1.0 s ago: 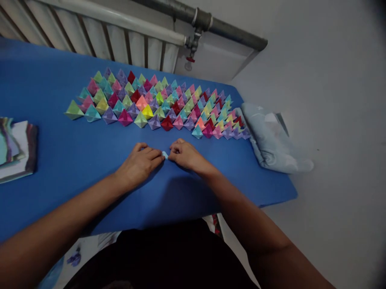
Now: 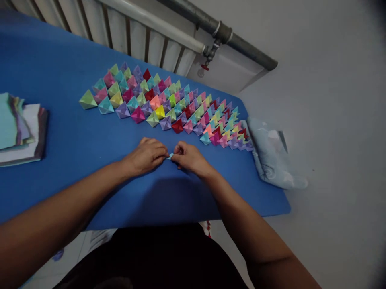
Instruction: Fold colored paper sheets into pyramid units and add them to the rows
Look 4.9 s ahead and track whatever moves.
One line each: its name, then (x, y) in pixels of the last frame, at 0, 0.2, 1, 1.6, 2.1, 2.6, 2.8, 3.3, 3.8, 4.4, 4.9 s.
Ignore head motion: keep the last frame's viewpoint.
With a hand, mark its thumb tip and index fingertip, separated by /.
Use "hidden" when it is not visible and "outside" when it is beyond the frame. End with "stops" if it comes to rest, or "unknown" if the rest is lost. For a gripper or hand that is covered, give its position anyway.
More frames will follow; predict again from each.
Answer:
light blue folded paper unit: (171, 157) (171, 157) (170, 156) (172, 157) (173, 162) (176, 164) (175, 166) (178, 146) (176, 149) (181, 137) (176, 137)
left hand: (164, 156)/(168, 158) (167, 156)/(168, 157) (166, 155)/(167, 156) (166, 155)/(167, 157) (167, 152)/(166, 153) (174, 158)/(177, 160) (175, 162)/(177, 161) (176, 146)/(174, 148) (175, 146)/(173, 149) (178, 131)/(172, 133) (177, 135)/(172, 131)
right hand: (172, 158)/(174, 154) (171, 158)/(174, 154) (172, 159)/(175, 154) (177, 160)/(179, 157) (180, 156)/(183, 153) (185, 153)/(187, 151) (184, 152)/(186, 150) (182, 146)/(182, 146) (179, 146)/(178, 149) (189, 135)/(188, 138) (184, 142)/(181, 145)

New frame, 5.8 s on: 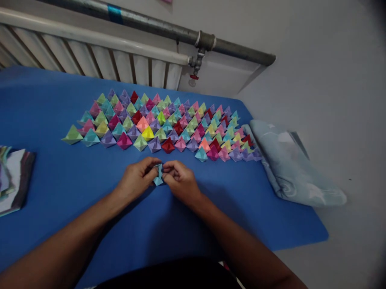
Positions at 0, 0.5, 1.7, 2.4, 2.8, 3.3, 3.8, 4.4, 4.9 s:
light blue folded paper unit: (159, 175) (162, 176) (159, 170) (158, 175) (162, 173) (161, 177) (161, 181) (161, 182) (168, 169)
left hand: (160, 168)/(162, 163) (163, 171)/(165, 165) (157, 166)/(162, 157) (158, 167)/(160, 169) (160, 168)/(161, 168) (161, 169)/(163, 170) (160, 171)/(161, 173) (161, 171)/(161, 175) (173, 179)/(166, 166)
right hand: (164, 175)/(162, 169) (165, 170)/(162, 172) (169, 172)/(163, 173) (163, 174)/(163, 168) (170, 170)/(162, 170) (164, 171)/(161, 173) (165, 171)/(164, 178) (167, 172)/(166, 176) (174, 164)/(167, 153)

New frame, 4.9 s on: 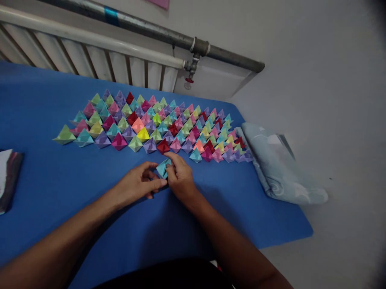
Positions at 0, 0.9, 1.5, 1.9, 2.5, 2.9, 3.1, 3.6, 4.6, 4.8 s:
light blue folded paper unit: (163, 169) (151, 168) (152, 179) (154, 179) (154, 180) (154, 179) (154, 178) (152, 179) (154, 179) (159, 178)
left hand: (167, 179)/(161, 166) (148, 168)/(148, 158) (150, 174)/(153, 176) (150, 173)/(150, 177) (150, 173)/(150, 176) (149, 172)/(148, 174) (150, 173)/(150, 174) (142, 177)/(142, 179) (141, 167)/(144, 166) (142, 166)/(145, 166)
right hand: (170, 164)/(162, 154) (163, 175)/(153, 168) (157, 175)/(153, 173) (158, 172)/(156, 174) (156, 172)/(157, 176) (156, 172)/(157, 175) (156, 173)/(156, 174) (164, 175)/(162, 179) (166, 187)/(159, 188) (175, 177)/(169, 177)

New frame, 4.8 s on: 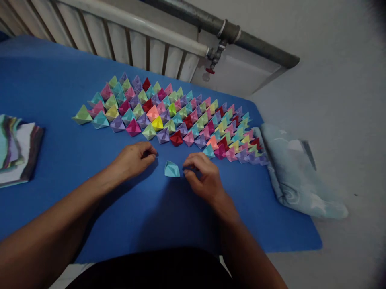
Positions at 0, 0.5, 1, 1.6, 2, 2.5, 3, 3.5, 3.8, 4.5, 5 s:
light blue folded paper unit: (172, 169) (170, 169) (169, 169) (169, 170) (173, 171) (197, 152) (196, 150) stops
right hand: (188, 170)/(182, 170) (172, 167)/(173, 169) (171, 167)/(172, 171) (168, 169)/(172, 170) (184, 177)/(179, 175) (204, 158)/(199, 162) (202, 155)/(197, 156) (193, 164)/(188, 163) (180, 177)/(178, 180) (212, 166)/(207, 163) (211, 165)/(206, 163)

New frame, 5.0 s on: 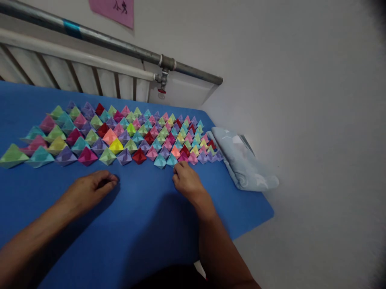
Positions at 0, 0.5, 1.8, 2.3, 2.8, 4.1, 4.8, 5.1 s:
light blue paper sheet: hidden hidden hidden hidden hidden (109, 241) (107, 247) (108, 251)
right hand: (176, 173)/(172, 173) (171, 179)/(168, 179) (142, 196)/(141, 198) (142, 196)/(140, 199) (139, 196)/(143, 200) (137, 235)/(138, 204) (133, 236)/(134, 236) (131, 241)/(124, 226)

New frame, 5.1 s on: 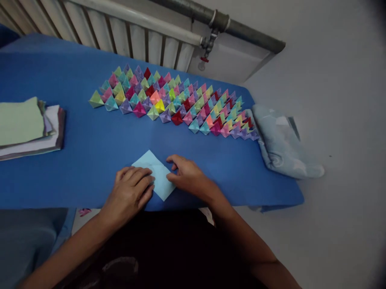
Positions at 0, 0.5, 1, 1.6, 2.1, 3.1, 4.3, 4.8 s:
light blue paper sheet: (155, 173) (155, 179) (155, 180) (166, 174) (167, 173) (166, 178) stops
left hand: (152, 183)/(156, 178) (150, 192)/(156, 184) (146, 197)/(155, 189) (158, 190)/(168, 187) (162, 188)/(169, 181) (170, 196)/(174, 188) (167, 186)/(162, 187) (165, 185)/(158, 187)
right hand: (170, 173)/(164, 163) (167, 180)/(161, 170) (170, 188)/(159, 176) (182, 174)/(178, 163) (182, 196)/(176, 187) (190, 191)/(183, 188) (189, 184)/(189, 189) (188, 184)/(190, 189)

